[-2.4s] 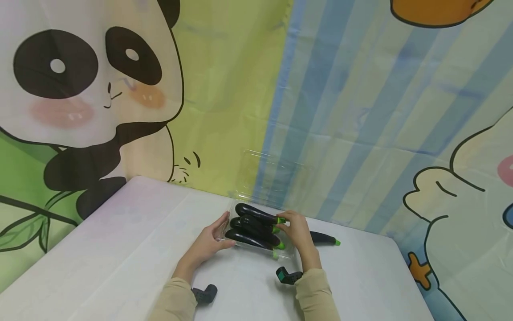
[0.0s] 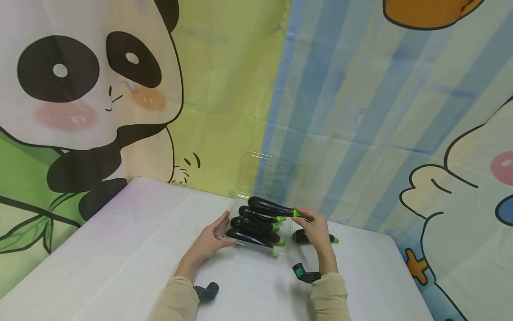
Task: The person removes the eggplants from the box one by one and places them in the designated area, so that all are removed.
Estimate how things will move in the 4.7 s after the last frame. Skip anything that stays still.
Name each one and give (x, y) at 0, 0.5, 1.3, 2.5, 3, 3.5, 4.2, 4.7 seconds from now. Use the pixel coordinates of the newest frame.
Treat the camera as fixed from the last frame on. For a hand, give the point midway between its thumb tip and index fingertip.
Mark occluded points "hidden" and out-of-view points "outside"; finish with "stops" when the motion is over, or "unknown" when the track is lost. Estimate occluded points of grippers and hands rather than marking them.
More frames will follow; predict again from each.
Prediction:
dark purple eggplant with green stem: (272, 208) (295, 205) (318, 217) (314, 223) stops
right hand: (292, 213) (316, 213) (337, 225) (333, 228) stops

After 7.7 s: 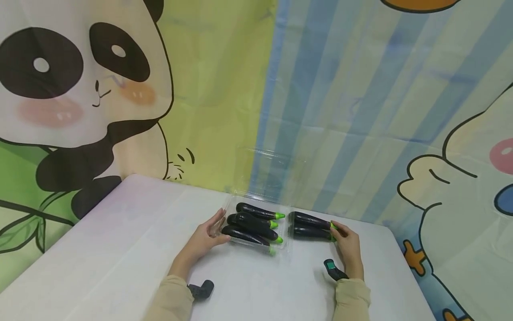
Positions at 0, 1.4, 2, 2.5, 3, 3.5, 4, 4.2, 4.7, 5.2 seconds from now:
dark purple eggplant with green stem: (311, 221) (306, 218) (306, 220) (303, 225) stops
right hand: (330, 225) (334, 225) (333, 226) (331, 227) (331, 227) (331, 217) (302, 208) (293, 210) (273, 226) (268, 235)

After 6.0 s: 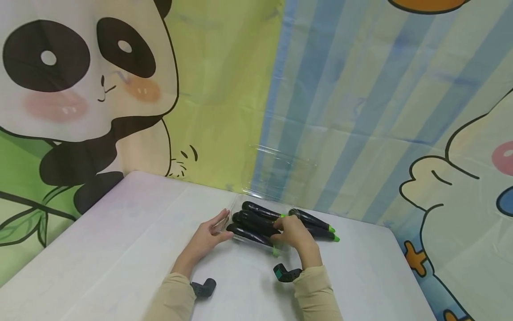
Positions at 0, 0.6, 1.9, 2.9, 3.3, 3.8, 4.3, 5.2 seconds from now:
dark purple eggplant with green stem: (260, 225) (259, 223) (251, 222) (258, 219) (273, 219) (299, 226) (317, 233) (317, 245)
right hand: (270, 235) (270, 230) (269, 226) (278, 223) (293, 223) (319, 232) (338, 240) (337, 250)

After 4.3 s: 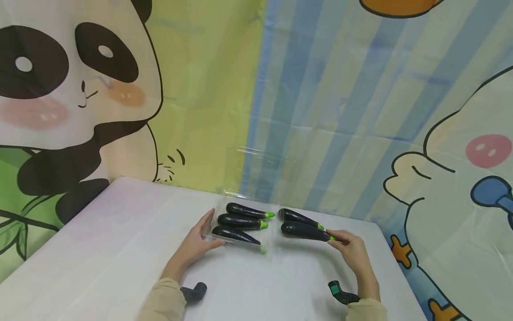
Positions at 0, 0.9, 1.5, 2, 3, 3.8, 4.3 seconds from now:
dark purple eggplant with green stem: (305, 232) (307, 243) stops

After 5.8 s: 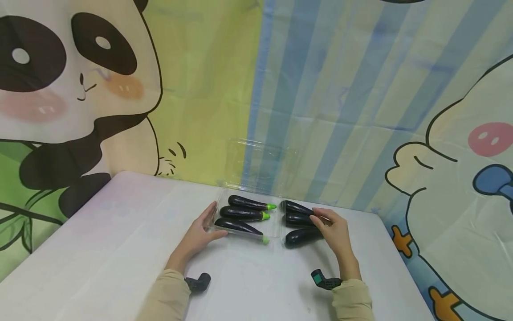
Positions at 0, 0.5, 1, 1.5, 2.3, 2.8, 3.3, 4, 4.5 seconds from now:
right hand: (311, 214) (288, 213) (273, 206) (269, 207) (266, 208) (265, 212) (263, 212) stops

